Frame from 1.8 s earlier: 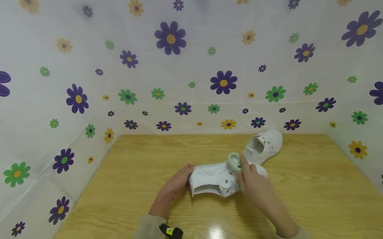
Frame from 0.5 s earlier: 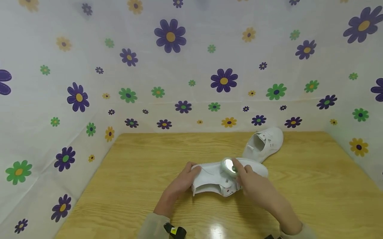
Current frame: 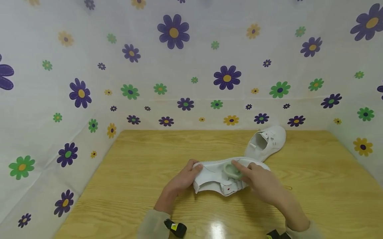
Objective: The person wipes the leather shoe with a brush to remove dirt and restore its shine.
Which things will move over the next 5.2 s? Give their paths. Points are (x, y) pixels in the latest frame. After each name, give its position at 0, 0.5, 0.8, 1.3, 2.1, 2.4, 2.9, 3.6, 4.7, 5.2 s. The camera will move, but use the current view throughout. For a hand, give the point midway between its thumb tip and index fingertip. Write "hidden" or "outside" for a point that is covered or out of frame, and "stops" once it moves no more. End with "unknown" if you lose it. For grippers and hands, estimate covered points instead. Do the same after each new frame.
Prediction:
pale green shoe brush: (237, 173) (234, 172) (259, 167) (271, 165) (252, 173) (275, 168) (268, 166) (275, 169) (273, 169) (253, 168)
right hand: (230, 168) (228, 167) (244, 161) (254, 159) (243, 166) (257, 161) (251, 159) (253, 162) (253, 163) (242, 163)

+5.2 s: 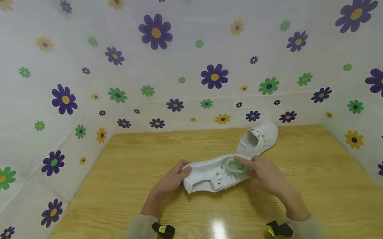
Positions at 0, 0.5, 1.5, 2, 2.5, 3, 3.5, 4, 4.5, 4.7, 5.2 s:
white leather shoe: (220, 173) (220, 173) (221, 170) (220, 171) (221, 170) (220, 170) (218, 173) (221, 173) (220, 173) (221, 173) (221, 184)
pale green shoe brush: (243, 167) (221, 166) (204, 177) (237, 166) (250, 166) (263, 166) (255, 167) (275, 167) (281, 168) (281, 168) (279, 170)
left hand: (186, 163) (185, 162) (185, 161) (186, 161) (185, 161) (185, 161) (184, 162) (184, 164) (184, 162) (186, 168) (186, 181)
right hand: (232, 163) (213, 161) (198, 170) (227, 161) unknown

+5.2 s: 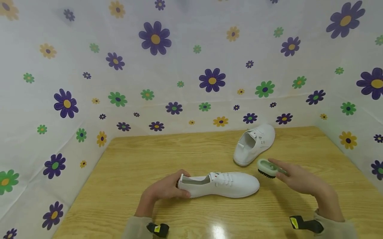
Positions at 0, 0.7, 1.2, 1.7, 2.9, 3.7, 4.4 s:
pale green shoe brush: (276, 171) (274, 171) (279, 169) (278, 179) (273, 181) stops
right hand: (259, 164) (259, 163) (262, 165) (265, 173) (263, 178) (260, 169) (248, 179)

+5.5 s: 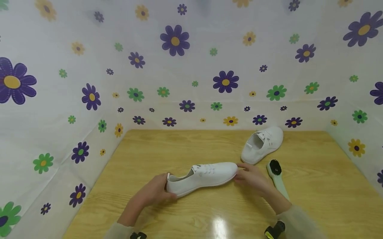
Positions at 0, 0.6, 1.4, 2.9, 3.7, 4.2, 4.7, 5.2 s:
white leather shoe: (203, 178) (184, 176) (172, 166) (162, 145) (161, 148) stops
left hand: (172, 185) (159, 192) (155, 185) (153, 166) (151, 172) (162, 176) (179, 163) (183, 160)
right hand: (227, 165) (204, 159) (178, 163) (159, 149) (159, 155) (172, 158) (208, 156) (226, 155)

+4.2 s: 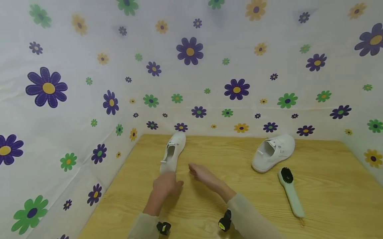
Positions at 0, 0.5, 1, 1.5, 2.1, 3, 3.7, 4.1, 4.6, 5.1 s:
white leather shoe: (274, 153) (274, 153) (274, 153) (274, 153) (274, 153) (270, 152) (255, 158) (249, 160) (241, 166) (236, 171)
left hand: (174, 179) (191, 167) (194, 164) (220, 152) (248, 155) (245, 156) (229, 161) (221, 164) (213, 169) (206, 170)
right hand: (184, 162) (219, 160) (237, 160) (263, 153) (279, 156) (275, 161) (274, 163) (273, 163) (271, 164) (269, 165)

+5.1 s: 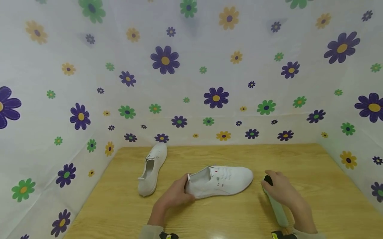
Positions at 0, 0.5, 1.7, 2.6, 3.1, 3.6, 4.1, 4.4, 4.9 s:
left hand: (189, 183) (185, 177) (187, 179) (185, 177) stops
right hand: (252, 173) (249, 172) (257, 172) (262, 172) (266, 171) (267, 180) (266, 192) (264, 193) (261, 194)

